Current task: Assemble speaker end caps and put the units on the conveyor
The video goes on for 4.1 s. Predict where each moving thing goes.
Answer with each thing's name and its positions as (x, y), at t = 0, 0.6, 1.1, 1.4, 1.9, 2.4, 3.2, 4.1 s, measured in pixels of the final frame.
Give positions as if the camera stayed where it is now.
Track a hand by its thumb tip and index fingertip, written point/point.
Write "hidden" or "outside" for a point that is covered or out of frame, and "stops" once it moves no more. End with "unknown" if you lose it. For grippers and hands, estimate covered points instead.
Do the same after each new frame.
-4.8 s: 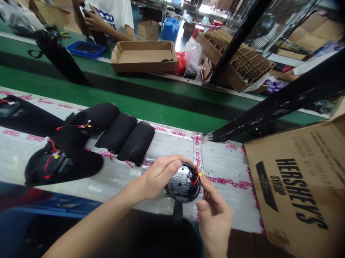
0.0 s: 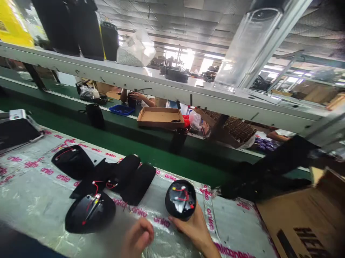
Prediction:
black cylindrical speaker body with wires: (181, 199) (194, 220) (195, 226) (201, 228) (202, 225) (200, 225) (200, 225) (182, 237)
left hand: (148, 232)/(152, 236) (209, 245)/(193, 198) (206, 252)/(199, 204) (206, 257)/(203, 206) (200, 204)/(206, 204) (196, 207)/(199, 209) (194, 205)/(189, 211) (175, 210)/(171, 216)
right hand: (172, 213)/(180, 189) (201, 248)/(207, 214) (207, 249)/(206, 217) (216, 208)/(211, 217) (213, 213)/(212, 217) (212, 211)/(210, 215) (217, 215)/(201, 209) outside/(185, 210)

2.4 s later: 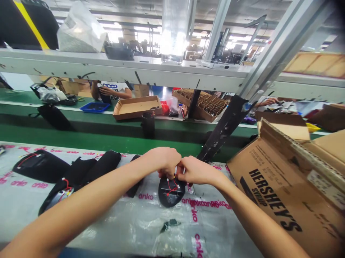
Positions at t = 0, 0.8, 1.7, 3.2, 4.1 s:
black cylindrical speaker body with wires: (171, 190) (171, 190) (158, 203) (181, 202) (192, 211)
left hand: (167, 178)/(167, 177) (162, 176)/(157, 181) (148, 184)/(144, 189) (185, 223)/(182, 183) (187, 217)/(188, 188)
right hand: (181, 176)/(179, 180) (183, 178)/(174, 179) (153, 225)/(159, 183) (190, 194)/(199, 205) (199, 202)/(201, 222)

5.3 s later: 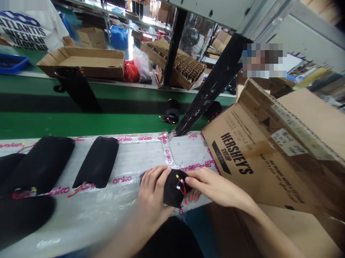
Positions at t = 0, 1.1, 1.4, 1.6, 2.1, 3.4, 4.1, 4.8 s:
black cylindrical speaker body with wires: (175, 188) (146, 172) (151, 165) (150, 164) (150, 166) (148, 177) (140, 176) (146, 180)
left hand: (171, 191)/(171, 170) (144, 184)/(139, 153) (156, 177)/(143, 142) (154, 171)/(143, 146) (154, 174)/(147, 149) (143, 192)/(143, 188) (125, 166)/(121, 180) (133, 166)/(133, 170)
right hand: (183, 178)/(188, 192) (147, 186)/(149, 154) (156, 169)/(155, 148) (155, 167)/(156, 149) (164, 173)/(160, 176) (151, 192)/(149, 195) (141, 191)/(141, 197) (182, 221)/(171, 219)

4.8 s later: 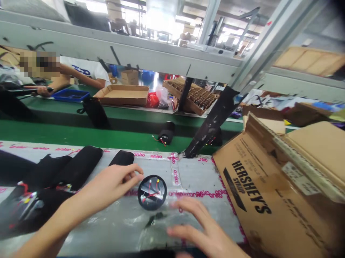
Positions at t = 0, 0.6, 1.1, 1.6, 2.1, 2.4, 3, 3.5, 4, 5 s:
round black end cap with strap: hidden hidden hidden (202, 226) (185, 196) (178, 186) (176, 183) (176, 180) (174, 181) (171, 185)
left hand: (144, 176)/(143, 180) (148, 188)/(146, 192) (156, 184)/(148, 190) (154, 186)/(156, 192) (155, 185)/(159, 189) (155, 185)/(160, 186) (161, 188)/(161, 189) (159, 185)/(162, 187) (160, 183)/(162, 185) (159, 185)/(160, 188)

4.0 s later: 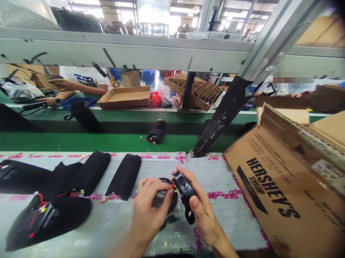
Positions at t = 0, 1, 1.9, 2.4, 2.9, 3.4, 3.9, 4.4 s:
black cylindrical speaker body with wires: (165, 198) (164, 200) (165, 206) (164, 205) (164, 203) (162, 204) (162, 202) (161, 200)
round black end cap with strap: (184, 187) (181, 192) (169, 201) (166, 200) (165, 199) stops
left hand: (169, 189)/(172, 191) (168, 191)/(169, 194) (163, 199)/(169, 187) (169, 202)/(164, 190) (149, 187)/(162, 180) (151, 188)/(162, 179) (149, 190)/(163, 179) (152, 192)/(159, 178)
right hand: (190, 197)/(178, 170) (183, 203)/(173, 174) (161, 232)/(173, 177) (158, 234)/(171, 180) (153, 221)/(172, 184) (174, 204)/(176, 184) (174, 204)/(175, 187) (173, 201)/(174, 185)

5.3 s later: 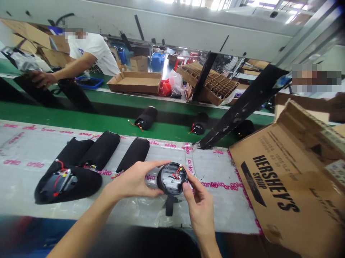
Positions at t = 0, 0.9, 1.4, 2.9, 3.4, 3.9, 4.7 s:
black cylindrical speaker body with wires: (167, 179) (173, 181) (173, 181) (157, 107) stops
round black end cap with strap: (173, 178) (175, 177) (174, 175) (159, 95) stops
black cylindrical speaker body with wires: (146, 118) (146, 118) (146, 118) (146, 118) (120, 117) (165, 146) (190, 171)
left hand: (162, 192)/(173, 161) (166, 165)/(178, 165) (166, 167)/(178, 167) unknown
right hand: (183, 181)/(183, 168) (178, 194)/(183, 170) (185, 184)/(184, 172) (157, 112)/(160, 109) (123, 118)/(122, 112) (163, 155)/(176, 134) (202, 157)/(196, 163)

